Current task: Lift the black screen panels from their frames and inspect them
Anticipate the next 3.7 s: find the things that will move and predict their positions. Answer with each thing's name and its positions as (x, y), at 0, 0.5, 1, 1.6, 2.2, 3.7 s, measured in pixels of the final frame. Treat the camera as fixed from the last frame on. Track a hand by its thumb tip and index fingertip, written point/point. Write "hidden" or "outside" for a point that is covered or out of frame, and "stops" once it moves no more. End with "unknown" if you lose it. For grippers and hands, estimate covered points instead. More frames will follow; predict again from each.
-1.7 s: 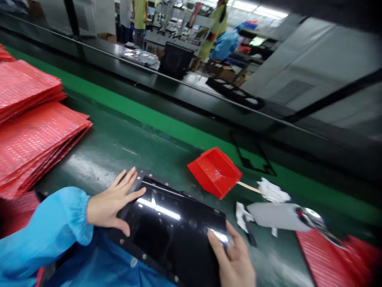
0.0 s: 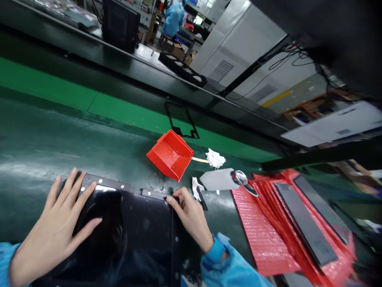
black screen panel: (119, 238) (121, 236) (122, 232) (126, 241) (123, 241) (116, 264)
left hand: (99, 217)/(99, 182) (57, 267)/(76, 231) (66, 250)/(85, 225) (70, 237)/(72, 206) (62, 234)/(62, 206) (56, 222)/(74, 203)
right hand: (171, 194)/(176, 195) (173, 279)/(179, 235) (169, 270)/(181, 227) (176, 239)/(176, 218) (173, 220)/(173, 203) (143, 190)/(137, 175)

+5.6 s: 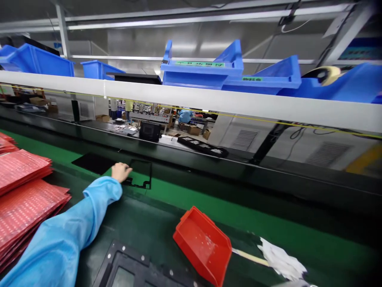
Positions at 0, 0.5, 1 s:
thin black plastic frame: (137, 173) (142, 204) (153, 285)

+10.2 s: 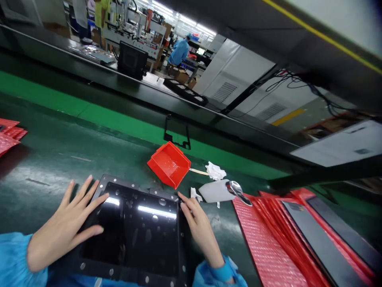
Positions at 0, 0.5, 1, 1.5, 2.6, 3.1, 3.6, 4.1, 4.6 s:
black screen panel: (134, 230) (129, 230) (130, 228) (125, 233) (128, 234) (128, 236) (136, 227) (131, 231) (123, 242)
left hand: (100, 224)/(108, 195) (102, 218)/(109, 189) (105, 217)/(112, 185) (98, 223)/(107, 191) (92, 237)/(102, 205) (93, 239)/(99, 202) (94, 240)/(100, 202) (88, 239)/(99, 206) (71, 286)/(93, 205)
right hand: (184, 204)/(179, 194) (174, 210)/(177, 204) (172, 207)/(179, 205) (177, 267)/(183, 231) (176, 259)/(181, 231) (178, 236)/(182, 218) unknown

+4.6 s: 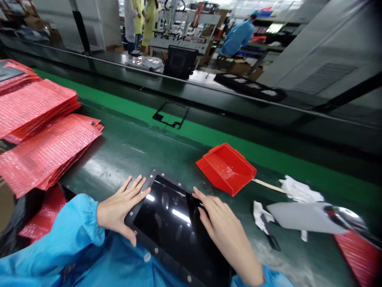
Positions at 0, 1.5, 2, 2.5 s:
black screen panel: (179, 227) (214, 106) (208, 114) (208, 114)
thin black plastic frame: (171, 114) (171, 114) (158, 98) hidden
left hand: (135, 245)/(150, 189) (182, 102)/(181, 103) (163, 105)/(158, 104) unknown

